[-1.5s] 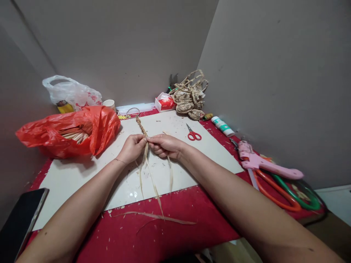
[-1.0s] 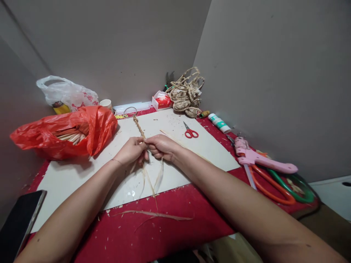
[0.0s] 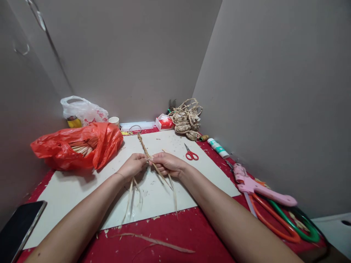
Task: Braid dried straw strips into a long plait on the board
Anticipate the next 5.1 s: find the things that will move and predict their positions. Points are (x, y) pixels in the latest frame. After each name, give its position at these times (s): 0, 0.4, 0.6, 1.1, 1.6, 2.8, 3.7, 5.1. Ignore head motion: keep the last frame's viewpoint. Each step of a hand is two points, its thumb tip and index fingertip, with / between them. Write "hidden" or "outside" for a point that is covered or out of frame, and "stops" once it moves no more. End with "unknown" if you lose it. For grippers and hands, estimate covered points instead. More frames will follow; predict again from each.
long loose straw strip: (165, 151) (165, 151) (165, 151) (186, 170) (177, 182) (145, 187) (137, 194) (158, 170)
right hand: (149, 161)/(152, 165) (149, 162)/(152, 168) (150, 164)/(152, 170) (174, 156)/(174, 154) (159, 155)/(162, 152) (147, 168)/(151, 168) (145, 173)/(149, 178) (313, 107)/(327, 123)

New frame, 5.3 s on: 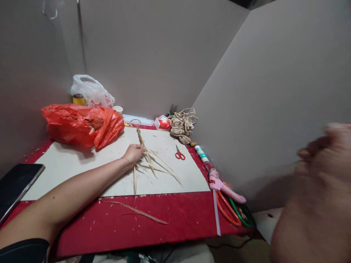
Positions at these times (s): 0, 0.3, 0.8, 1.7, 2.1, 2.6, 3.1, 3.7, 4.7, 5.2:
long loose straw strip: (150, 158) (146, 159) (179, 152) (194, 168) stops
left hand: (148, 148)/(146, 152) (148, 148)/(145, 152) (148, 148)/(145, 152) (149, 146)/(147, 151) (150, 146)/(147, 151) (150, 147)/(147, 151) (149, 148)/(148, 153) (151, 150)/(150, 153) (150, 150)/(151, 152) (149, 154)/(150, 158)
right hand: (331, 121)/(318, 130) (145, 163)/(145, 165) (178, 146)/(178, 151) (150, 153)/(150, 159) (149, 154)/(149, 160) (150, 150)/(148, 151) (148, 150)/(147, 156) (146, 156)/(146, 157) (148, 149)/(152, 153) (148, 151)/(153, 154)

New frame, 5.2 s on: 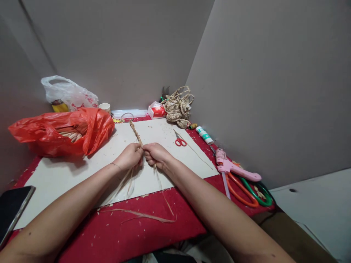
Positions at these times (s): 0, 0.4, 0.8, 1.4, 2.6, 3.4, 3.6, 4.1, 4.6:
left hand: (143, 152)/(146, 155) (147, 153)/(150, 157) (143, 148)/(143, 152) (143, 149)/(143, 154) (146, 148)/(142, 152) (142, 151)/(142, 158) (145, 160)/(147, 160) (141, 142)/(141, 148) (141, 148)/(141, 154)
right hand: (142, 148)/(147, 151) (142, 151)/(147, 151) (142, 150)/(144, 152) (146, 151)/(146, 157) (149, 140)/(152, 151) (143, 151)/(146, 155) (142, 150)/(147, 155) (145, 148)/(147, 151) (144, 151)/(145, 156)

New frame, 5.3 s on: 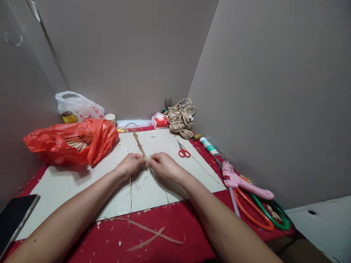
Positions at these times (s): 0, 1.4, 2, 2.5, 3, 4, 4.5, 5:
long loose straw strip: (203, 167) (203, 167) (203, 167) (203, 167) (203, 167) (183, 138) (185, 135) (174, 170)
left hand: (147, 161)/(145, 165) (150, 160)/(146, 165) (146, 167)/(145, 171) (153, 170)/(152, 168) (149, 157)/(144, 165) stops
right hand: (150, 161)/(151, 169) (143, 157)/(149, 170) (144, 161)/(148, 169) (144, 163)/(151, 164) (146, 162)/(146, 165) (182, 140)/(181, 139) (188, 138)/(185, 137) (162, 156)/(160, 153)

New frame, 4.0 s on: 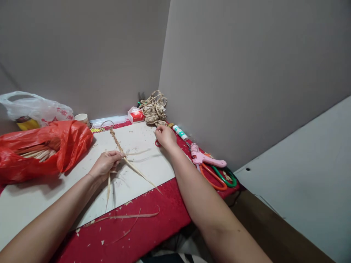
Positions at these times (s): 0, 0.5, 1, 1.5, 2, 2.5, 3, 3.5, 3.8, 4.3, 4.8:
long loose straw strip: (157, 130) (158, 127) (148, 161) (147, 180) (145, 174) (146, 178) (146, 177) hidden hidden hidden hidden
right hand: (156, 132)/(155, 132) (161, 129)/(159, 129) (137, 150)/(135, 148) (130, 150)/(127, 153) (132, 144)/(127, 145) (129, 144)/(128, 147) (128, 155)/(130, 157) (129, 152)/(133, 156) (128, 155)/(133, 158) (127, 154)/(128, 162) (128, 158)/(127, 163)

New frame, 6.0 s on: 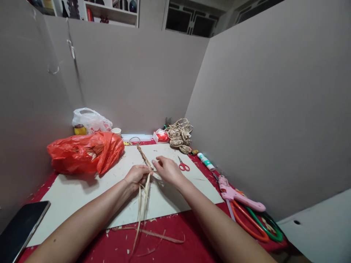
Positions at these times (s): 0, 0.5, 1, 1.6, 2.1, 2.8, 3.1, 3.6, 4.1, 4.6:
left hand: (153, 172)/(151, 171) (155, 171)/(150, 170) (150, 175)/(150, 175) (151, 172)/(147, 169) (152, 173)/(145, 176) (147, 173)/(144, 177) (145, 172)/(144, 179) (145, 180)/(144, 167) (149, 176)/(148, 183) (149, 178)/(147, 183)
right hand: (154, 162)/(155, 165) (150, 168)/(158, 176) (149, 175)/(152, 178) (150, 174)/(154, 178) (148, 174)/(151, 181) (147, 175)/(149, 180) (147, 174)/(152, 178) (147, 176)/(148, 177) (148, 178)/(151, 182) (149, 181)/(151, 186)

